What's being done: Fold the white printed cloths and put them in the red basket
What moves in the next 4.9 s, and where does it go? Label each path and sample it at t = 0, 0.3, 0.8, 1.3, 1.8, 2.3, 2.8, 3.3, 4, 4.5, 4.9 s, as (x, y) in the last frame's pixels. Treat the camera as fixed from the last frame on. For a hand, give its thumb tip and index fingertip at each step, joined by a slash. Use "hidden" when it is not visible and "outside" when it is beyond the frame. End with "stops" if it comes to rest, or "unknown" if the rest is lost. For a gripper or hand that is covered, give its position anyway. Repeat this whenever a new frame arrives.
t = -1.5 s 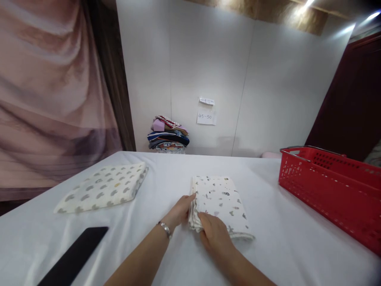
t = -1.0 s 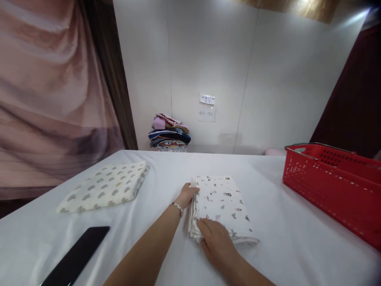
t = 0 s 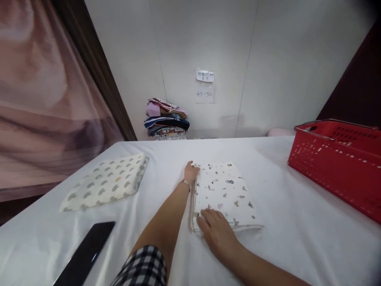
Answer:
folded white cloth with small colorful prints: (222, 195) (223, 193) (222, 194) (220, 195) (223, 195) (227, 189) stops
left hand: (200, 168)/(193, 161) (201, 168)/(196, 159) (213, 188)/(210, 178) (212, 186)/(208, 177) (199, 184)/(197, 177) (204, 188)/(203, 181) (202, 186)/(203, 181) (199, 187)/(200, 179) (203, 186)/(203, 189) (205, 187)/(205, 186) (204, 189)/(205, 190)
right hand: (205, 226)/(197, 220) (205, 229)/(197, 219) (210, 236)/(202, 215) (239, 213)/(239, 198) (242, 182)/(246, 176) (234, 170)/(237, 161) (219, 196)/(217, 185) (207, 195)/(210, 197) (211, 192)/(211, 196) (212, 189)/(213, 192) (210, 193)/(211, 197)

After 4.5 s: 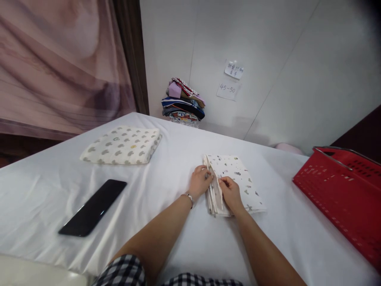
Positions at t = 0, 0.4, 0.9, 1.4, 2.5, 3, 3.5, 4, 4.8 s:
left hand: (212, 177)/(211, 176) (210, 178)/(211, 180) (210, 177)/(211, 178) (210, 161)/(207, 157) (204, 151)/(201, 150) (206, 153)/(204, 153) (207, 161)/(204, 161) (208, 163)/(205, 163) (210, 175)/(205, 168)
right hand: (220, 180)/(219, 183) (216, 183)/(215, 187) (222, 179)/(220, 182) (223, 179)/(221, 182) (214, 184)/(212, 186) (215, 188)/(213, 189) (215, 200)/(218, 200) (215, 200)/(220, 201) (218, 202)/(216, 201)

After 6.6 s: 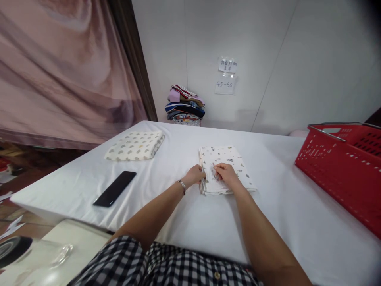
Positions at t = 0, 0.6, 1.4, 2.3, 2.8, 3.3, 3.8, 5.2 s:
left hand: (205, 177)/(203, 172) (204, 175)/(202, 172) (204, 150)/(201, 150) (207, 150)/(202, 144) (211, 163)/(212, 158) (216, 166)/(216, 158) (218, 179)/(220, 171) (211, 177)/(211, 180)
right hand: (214, 167)/(214, 170) (208, 176)/(205, 177) (209, 177)/(205, 177) (208, 176)/(204, 175) (208, 176)/(204, 177) (237, 175)/(237, 170) (243, 174)/(245, 171) (230, 149)/(233, 147)

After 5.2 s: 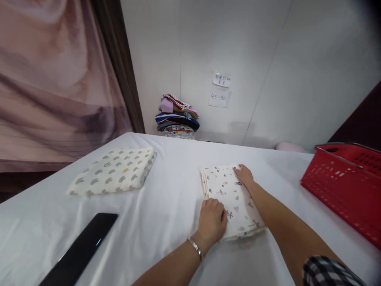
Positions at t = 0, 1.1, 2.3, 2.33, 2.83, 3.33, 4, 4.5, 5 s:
folded white cloth with small colorful prints: (231, 199) (229, 199) (233, 198) (233, 198) (246, 202) (243, 200) (219, 203) (219, 204) (220, 200)
left hand: (224, 212)/(224, 216) (225, 212)/(225, 213) (214, 200)/(207, 188) (213, 199)/(206, 187) (237, 216)/(234, 211) (212, 186)/(208, 184) (192, 198)/(184, 191) (194, 194)/(184, 188) (193, 189)/(186, 181)
right hand: (236, 168)/(238, 165) (207, 182)/(206, 175) (254, 204)/(258, 194) (254, 204)/(258, 194) (284, 193)/(289, 192) (269, 209)/(278, 196) (247, 203)/(254, 195) (247, 203)/(251, 205) (252, 193)/(255, 189)

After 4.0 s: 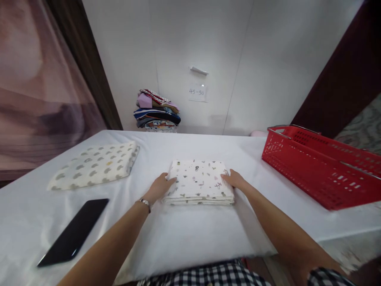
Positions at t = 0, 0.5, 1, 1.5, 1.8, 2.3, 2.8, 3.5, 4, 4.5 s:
folded white cloth with small colorful prints: (199, 180) (199, 181) (200, 178) (199, 170) stops
left hand: (175, 179)/(168, 176) (177, 176)/(169, 173) (176, 171)/(169, 167) (177, 168)/(171, 166) (176, 168)/(167, 167) (177, 174)/(170, 168) (185, 180)/(185, 177) (186, 185)/(187, 183) (187, 185)/(188, 184) (184, 181)/(184, 186)
right hand: (221, 177)/(227, 171) (220, 176)/(224, 178) (224, 168)/(227, 166) (219, 166)/(224, 162) (220, 168)/(227, 166) (221, 178)/(228, 170) (231, 181)/(229, 179) (229, 184)/(223, 182) (230, 185)/(223, 183) (230, 185)/(224, 186)

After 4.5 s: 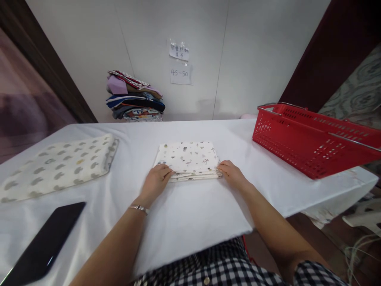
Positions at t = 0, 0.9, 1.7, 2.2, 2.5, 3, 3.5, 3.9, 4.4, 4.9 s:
left hand: (173, 172)/(174, 176) (173, 175)/(175, 175) (174, 174)/(175, 177) (176, 175)/(177, 178) (176, 175)/(177, 178) (176, 176)/(177, 177) (179, 177)/(178, 170) (177, 177)/(177, 169) (208, 171)/(205, 161) (175, 171)/(182, 166)
right hand: (222, 170)/(216, 171) (220, 171)/(216, 171) (221, 170)/(217, 171) (224, 173)/(218, 171) (225, 174)/(218, 169) (226, 171)/(218, 167) (224, 168)/(218, 166) (223, 166)/(218, 164) stops

